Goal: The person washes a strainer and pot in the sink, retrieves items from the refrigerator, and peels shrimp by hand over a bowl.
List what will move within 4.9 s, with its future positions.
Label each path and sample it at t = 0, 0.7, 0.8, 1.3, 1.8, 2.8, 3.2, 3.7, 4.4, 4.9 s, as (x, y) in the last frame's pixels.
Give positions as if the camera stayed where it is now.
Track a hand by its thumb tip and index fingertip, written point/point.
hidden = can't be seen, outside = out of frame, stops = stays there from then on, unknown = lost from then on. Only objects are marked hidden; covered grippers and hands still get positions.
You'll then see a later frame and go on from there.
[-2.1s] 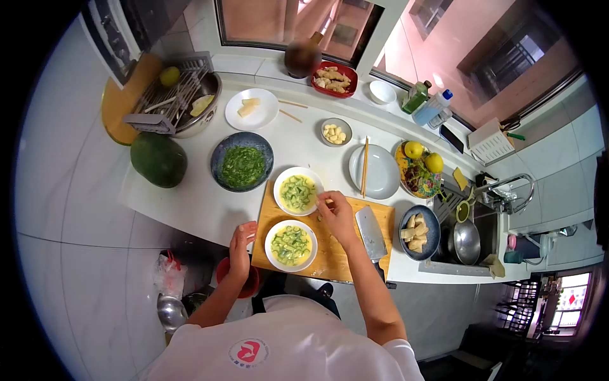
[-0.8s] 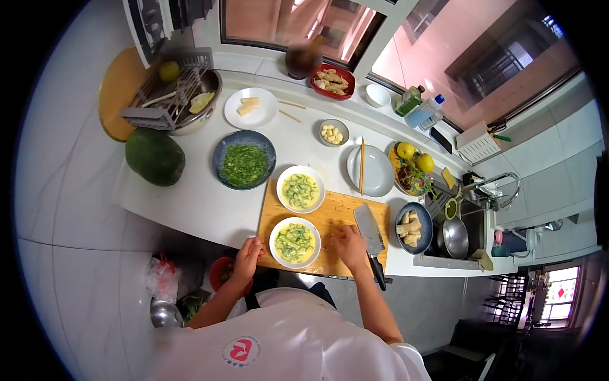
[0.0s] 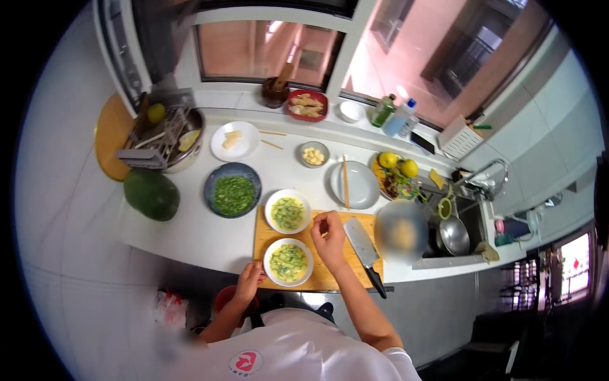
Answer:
left hand: (258, 264)/(263, 267) (264, 262)/(265, 257) (268, 261)/(268, 255) (269, 267)/(269, 254) (271, 272)/(270, 268) (438, 278)/(438, 286) (450, 243)/(455, 249) (454, 219)/(449, 221) (458, 197)/(459, 198) (458, 203)/(457, 207)
right hand: (318, 224)/(319, 221) (321, 268)/(320, 263) (314, 271)/(312, 262) (329, 261)/(333, 249) (360, 281)/(362, 273) (459, 302)/(457, 297) (480, 251)/(479, 247) (478, 193)/(480, 187) (479, 196)/(479, 192) (473, 204)/(462, 205)

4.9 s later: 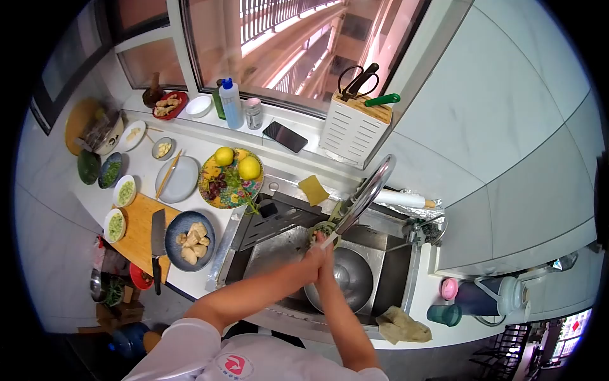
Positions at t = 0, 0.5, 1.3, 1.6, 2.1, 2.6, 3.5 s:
olive dishcloth: (402, 327) (402, 327) (402, 327) (402, 327) (402, 327) (405, 327) (343, 295)
left hand: (320, 232)/(326, 239) (317, 239)/(321, 243) (315, 240)/(320, 248) (313, 242)/(321, 248) (324, 262)/(315, 255) (310, 275)/(304, 255) (345, 286)/(342, 288)
right hand: (330, 240)/(317, 236) (315, 242)/(305, 243) (314, 261)/(314, 254) (310, 257)/(309, 253) (367, 221)/(363, 220) (380, 326)/(397, 317) (346, 284)/(333, 277)

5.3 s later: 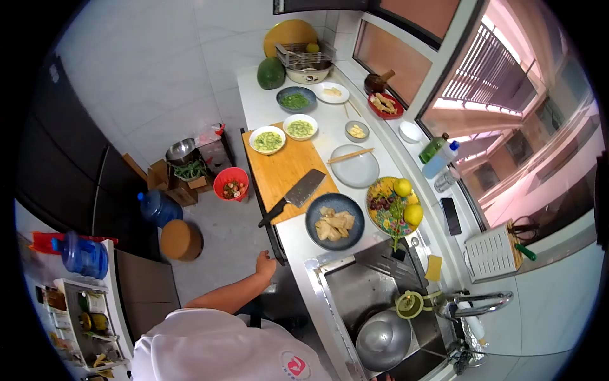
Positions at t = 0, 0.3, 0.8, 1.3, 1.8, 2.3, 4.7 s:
dark gray refrigerator door with blue label: hidden hidden (69, 135) (69, 135) (69, 135) (55, 113) (67, 70)

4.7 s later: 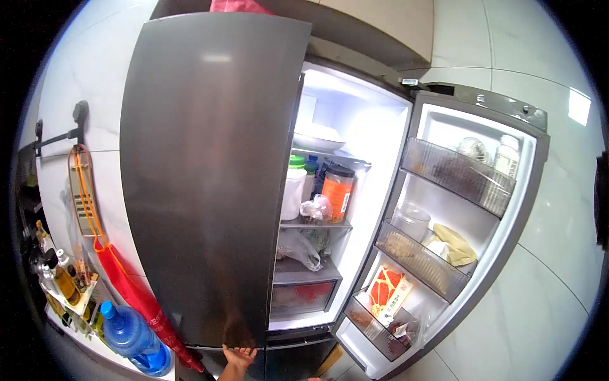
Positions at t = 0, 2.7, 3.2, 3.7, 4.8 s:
plain dark gray refrigerator door: (209, 186) hidden hidden (89, 155) (105, 196)

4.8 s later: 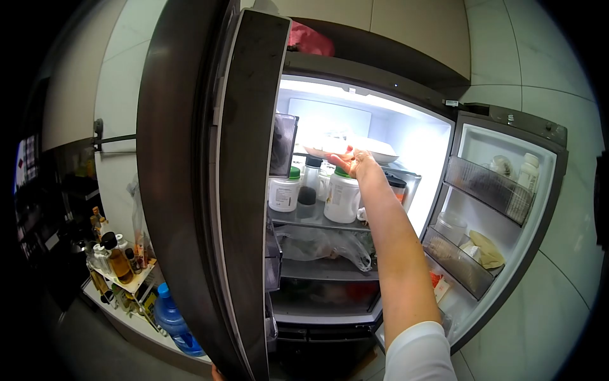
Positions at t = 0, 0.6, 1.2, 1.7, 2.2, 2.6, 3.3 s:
plain dark gray refrigerator door: (186, 190) (188, 193) (221, 214) (234, 287) outside stops
covered white plate: (329, 148) (334, 147) (358, 256) outside hidden hidden hidden
left hand: (217, 359)/(237, 360) (217, 363)/(237, 362) (218, 357)/(238, 363) (234, 376)/outside outside outside outside
right hand: (354, 131)/(343, 147) (358, 144)/(351, 150) (402, 288)/(390, 270) unknown

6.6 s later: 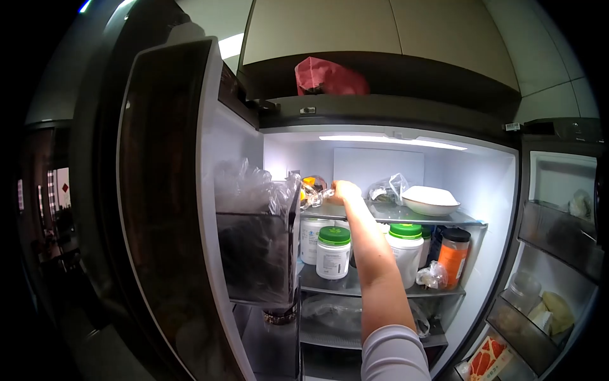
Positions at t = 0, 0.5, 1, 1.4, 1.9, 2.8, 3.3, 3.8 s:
plain dark gray refrigerator door: hidden hidden hidden (316, 259) (316, 257) (327, 265) (327, 265) hidden

